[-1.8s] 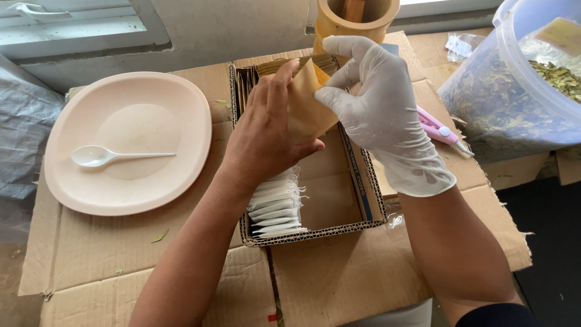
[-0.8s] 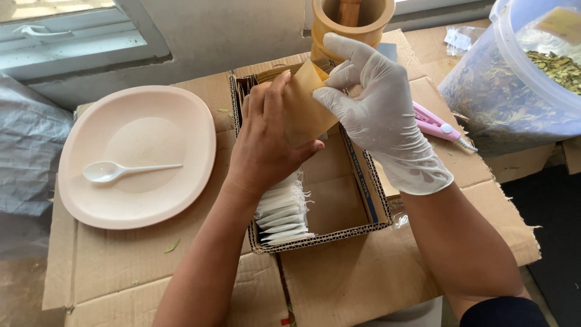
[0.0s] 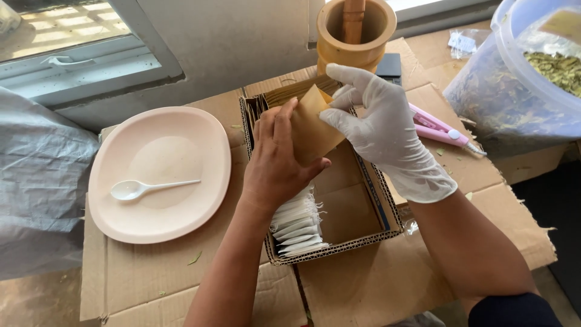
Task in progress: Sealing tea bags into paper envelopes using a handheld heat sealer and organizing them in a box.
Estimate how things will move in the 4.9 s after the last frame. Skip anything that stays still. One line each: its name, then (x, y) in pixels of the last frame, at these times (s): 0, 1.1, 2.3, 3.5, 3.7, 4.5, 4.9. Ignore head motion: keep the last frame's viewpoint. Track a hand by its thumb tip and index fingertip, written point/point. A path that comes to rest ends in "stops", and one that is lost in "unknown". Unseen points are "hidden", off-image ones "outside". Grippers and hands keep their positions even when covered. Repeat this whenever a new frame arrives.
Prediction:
brown paper envelope: (315, 125) (312, 139) (307, 138) (305, 142) (304, 143) (304, 142) (307, 138)
left hand: (333, 161)/(293, 102) (341, 166)/(294, 105) (332, 160)/(293, 106) (329, 161)/(291, 106) (327, 158)/(290, 105) (329, 161)/(286, 98) (332, 156)/(281, 98)
right hand: (324, 112)/(328, 69) (320, 126)/(307, 81) (312, 140)/(297, 89) (313, 138)/(292, 93) (313, 141)/(292, 93) (307, 138)/(297, 91) (319, 104)/(315, 74)

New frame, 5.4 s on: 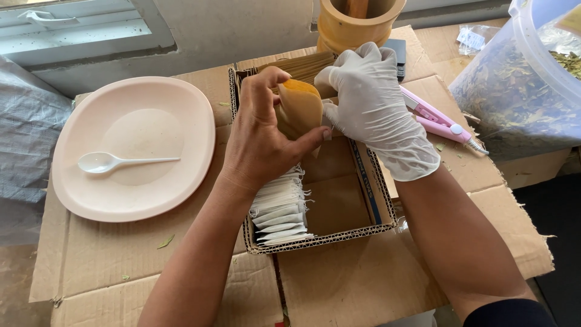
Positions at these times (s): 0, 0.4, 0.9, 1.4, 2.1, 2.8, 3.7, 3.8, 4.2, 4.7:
brown paper envelope: (300, 111) (303, 115) (304, 114) (303, 116) stops
white tea bag with string: (327, 114) (327, 115) (327, 117) (327, 119) (342, 66) (337, 51) (322, 63) (321, 62) (314, 58) (303, 61)
left hand: (328, 134)/(285, 83) (327, 138)/(292, 93) (327, 139)/(298, 91) (324, 139)/(293, 95) (329, 141)/(296, 91) (328, 146)/(286, 79) (331, 153)/(290, 82) (331, 152)/(286, 80) (330, 145)/(279, 73) (330, 146)/(277, 73)
right hand: (321, 109)/(325, 96) (322, 93)/(322, 88) (325, 101)/(326, 96) (336, 101)/(333, 101) (360, 43)/(350, 23) (341, 54)/(348, 20) (321, 67)/(327, 31) (311, 64)/(325, 33) (307, 67)/outside (303, 78)/outside

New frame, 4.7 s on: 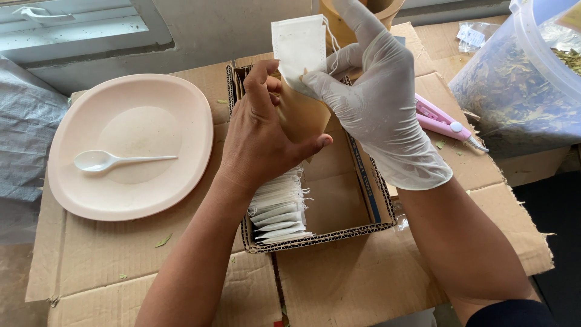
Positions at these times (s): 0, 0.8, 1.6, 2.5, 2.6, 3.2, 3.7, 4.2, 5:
brown paper envelope: (303, 116) (298, 116) (299, 116) (291, 114) (292, 109) (301, 111) (308, 112) (308, 117) (310, 124)
white tea bag with string: (300, 57) (291, 66) (295, 66) (274, 69) (274, 79) (302, 75) (315, 83) (312, 85) (318, 96)
left hand: (328, 143)/(275, 69) (325, 139)/(270, 69) (324, 140)/(269, 66) (318, 132)/(240, 46) (319, 129)/(249, 57) (279, 90)/(280, 88) (288, 98)/(289, 96) (288, 102)/(289, 106) (285, 103)/(289, 106)
right hand: (301, 75)/outside (298, 91)/(318, 6) (304, 87)/(330, 2) (308, 92)/(294, 27) (310, 90)/(299, 23) (321, 95)/(325, 1) (324, 103)/(321, 7) (312, 96)/(318, 7) (329, 122)/(327, 24)

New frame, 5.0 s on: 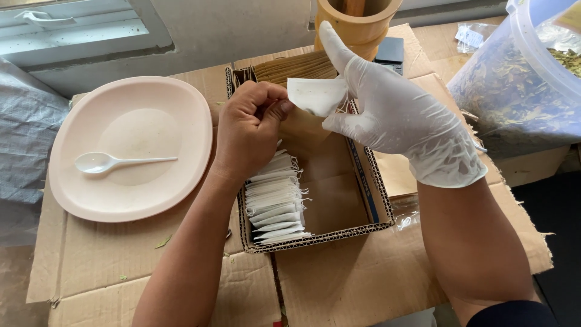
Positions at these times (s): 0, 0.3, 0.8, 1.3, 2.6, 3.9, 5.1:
brown paper envelope: (309, 124) (310, 113) (303, 112) (298, 117) (307, 124) (320, 130) (313, 124)
white tea bag with string: (317, 97) (315, 85) (301, 79) (297, 82) (297, 84) (295, 117) (321, 91)
left hand: (284, 104)/(288, 107) (284, 101)/(286, 106) (275, 99)/(277, 104) (269, 96)/(269, 103) (294, 108)/(285, 98) (311, 130)/(300, 124) (294, 107)/(294, 100)
right hand: (328, 123)/(325, 26) (329, 99)/outside (309, 106)/(315, 6) (306, 108)/(311, 15) (311, 105)/(310, 12) (315, 105)/(297, 63) (332, 97)/(311, 37)

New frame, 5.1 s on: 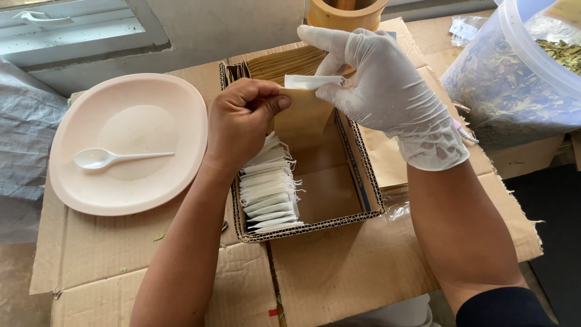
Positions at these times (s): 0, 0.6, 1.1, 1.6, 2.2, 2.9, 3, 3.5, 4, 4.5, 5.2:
brown paper envelope: (305, 115) (302, 115) (306, 112) (293, 94) (284, 73) (288, 79) (285, 77) (286, 81) (283, 77) stops
white tea bag with string: (311, 84) (316, 102) (315, 88) (320, 52) (329, 36) (316, 60) (313, 61) hidden hidden hidden hidden
left hand: (286, 100)/(286, 93) (289, 105)/(290, 104) (284, 103)/(290, 102) (323, 134)/(268, 48) (316, 112)/(243, 39) (289, 118)/(262, 45) (290, 118)/(258, 45) (295, 120)/(265, 50) (298, 119)/(259, 52) (300, 116)/(257, 57) (285, 116)/(253, 51)
right hand: (322, 89)/(300, 30) (313, 104)/(284, 47) (328, 86)/(296, 34) (305, 79)/outside (302, 55)/(343, 35) (291, 89)/(289, 4) (289, 93)/(293, 8) (300, 87)/outside (293, 84)/(301, 1) (322, 48)/(311, 52) (324, 75)/(315, 81)

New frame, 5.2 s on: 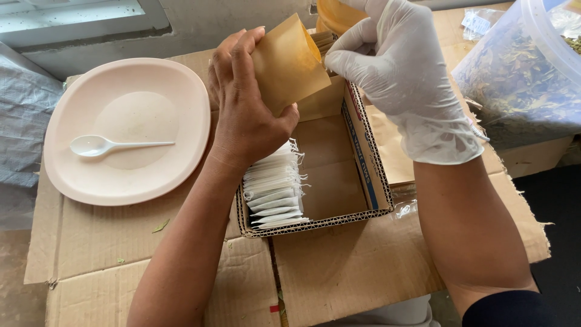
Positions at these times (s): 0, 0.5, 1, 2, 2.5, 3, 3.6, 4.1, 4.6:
brown paper envelope: (289, 65) (282, 65) (282, 60) (288, 77) (300, 75) (304, 87) (303, 98) stops
left hand: (292, 107)/(261, 36) (290, 109)/(259, 39) (304, 104)/(256, 37) (281, 77)/(253, 37) (273, 68)/(253, 36) (277, 74)/(269, 57) (272, 85)/(270, 64) (276, 81)/(273, 74) (277, 82)/(272, 73)
right hand: (337, 64)/(326, 70) (314, 42)/(305, 24) (305, 73)/outside (315, 50)/(329, 41) (327, 55)/(336, 43) (322, 68)/(329, 2) (325, 76)/(316, 28) (325, 69)/(309, 32) (322, 68)/(307, 32)

